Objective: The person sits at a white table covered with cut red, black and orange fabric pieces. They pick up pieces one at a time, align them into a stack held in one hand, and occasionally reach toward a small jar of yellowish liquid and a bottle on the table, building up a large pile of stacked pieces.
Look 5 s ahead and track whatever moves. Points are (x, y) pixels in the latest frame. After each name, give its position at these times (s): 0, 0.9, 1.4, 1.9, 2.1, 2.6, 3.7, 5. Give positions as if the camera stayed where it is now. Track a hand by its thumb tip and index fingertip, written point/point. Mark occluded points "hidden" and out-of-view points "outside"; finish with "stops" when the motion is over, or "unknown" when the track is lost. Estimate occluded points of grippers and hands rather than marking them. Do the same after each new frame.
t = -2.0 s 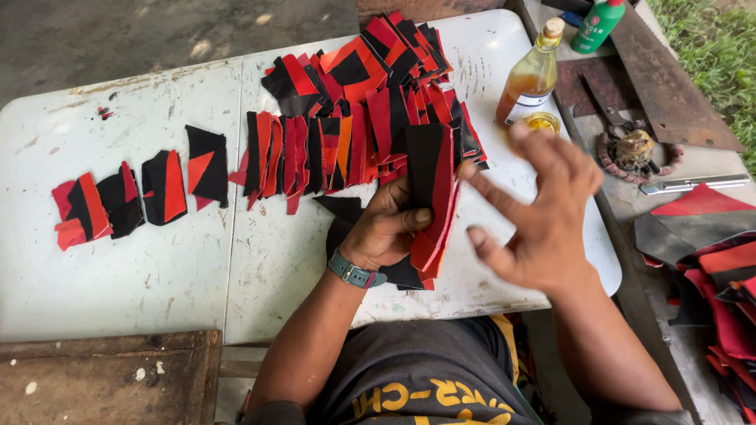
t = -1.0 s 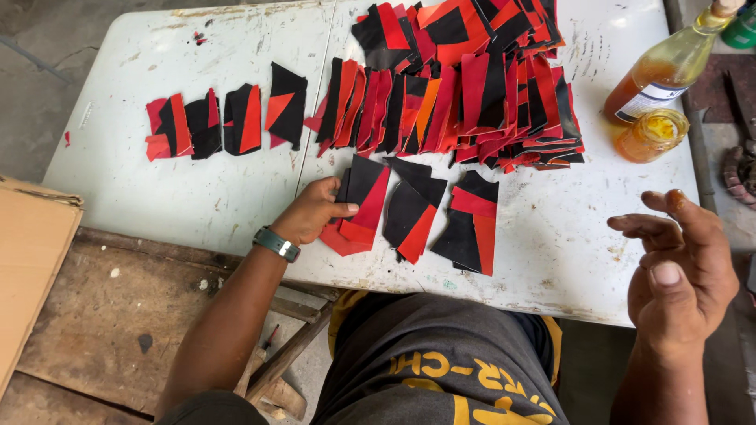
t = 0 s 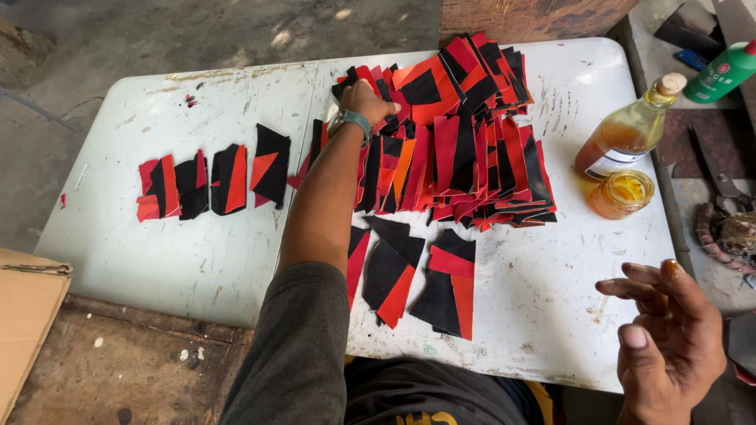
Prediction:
stack of black fabric pieces with an orange wedge and crimson tip: (358, 86) (330, 58) (513, 221) (573, 310) (568, 330) (548, 258) (509, 268) (477, 278)
left hand: (404, 106)/(374, 94) (318, 60)/(312, 28) (429, 226)/(422, 163) (554, 296)/(555, 293) (565, 319)/(559, 319) (554, 264)/(573, 238) (512, 257)/(535, 236) (479, 267)/(499, 250)
right hand: (632, 322)/(671, 275) (596, 293)/(659, 248) (528, 231)/(618, 162) (666, 227)/(735, 185) (602, 218)/(618, 184) (602, 219)/(621, 175) outside/(726, 290) (522, 332)/(537, 267)

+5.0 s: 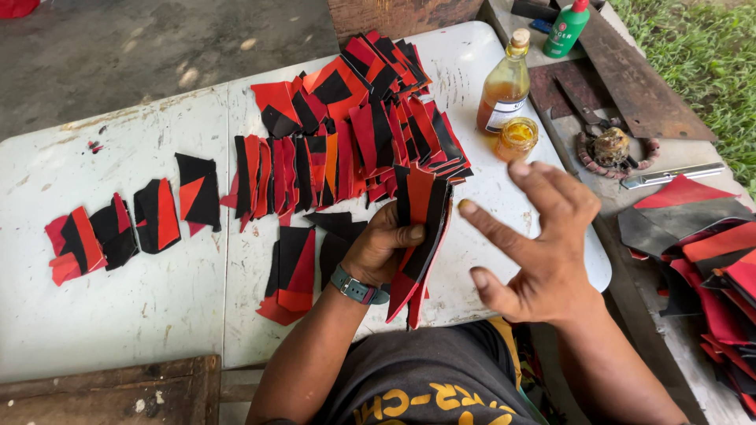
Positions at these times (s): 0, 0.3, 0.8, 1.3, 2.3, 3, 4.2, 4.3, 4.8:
stack of black fabric pieces with an orange wedge and crimson tip: (421, 236) (424, 238) (419, 235) (400, 229) (417, 226) (411, 224) (406, 189) (406, 185) (390, 175)
left hand: (421, 228)/(436, 210) (421, 233)/(437, 214) (420, 227)/(435, 206) (400, 217)/(407, 197) (417, 214)/(427, 197) (412, 213)/(421, 194) (406, 210)/(413, 187) (407, 208)/(413, 187) (393, 202)/(395, 182)
right hand: (467, 268)/(464, 208) (468, 241)/(467, 177) (467, 276)/(457, 215) (532, 166)/(546, 141) (519, 284)/(491, 223) (450, 300)/(442, 244) (459, 282)/(443, 226) (458, 278)/(455, 216) (520, 186)/(532, 156)

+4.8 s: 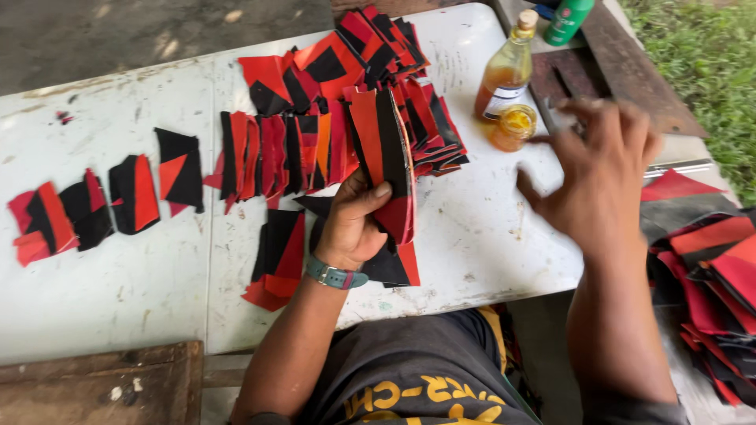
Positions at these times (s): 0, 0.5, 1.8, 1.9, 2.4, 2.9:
stack of black fabric pieces with an orange wedge and crimson tip: (385, 161) (403, 160) (412, 168) (414, 172) (410, 163) (401, 162)
left hand: (387, 188)/(390, 169) (400, 182)/(406, 166) (407, 192)/(414, 175) (406, 194)/(416, 173) (409, 187)/(416, 166) (410, 189)/(412, 167)
right hand: (517, 177)/(530, 146) (515, 142)/(523, 122) (452, 270)/(443, 213) (461, 262)/(453, 198) (457, 312)/(436, 250) (441, 235)/(446, 172)

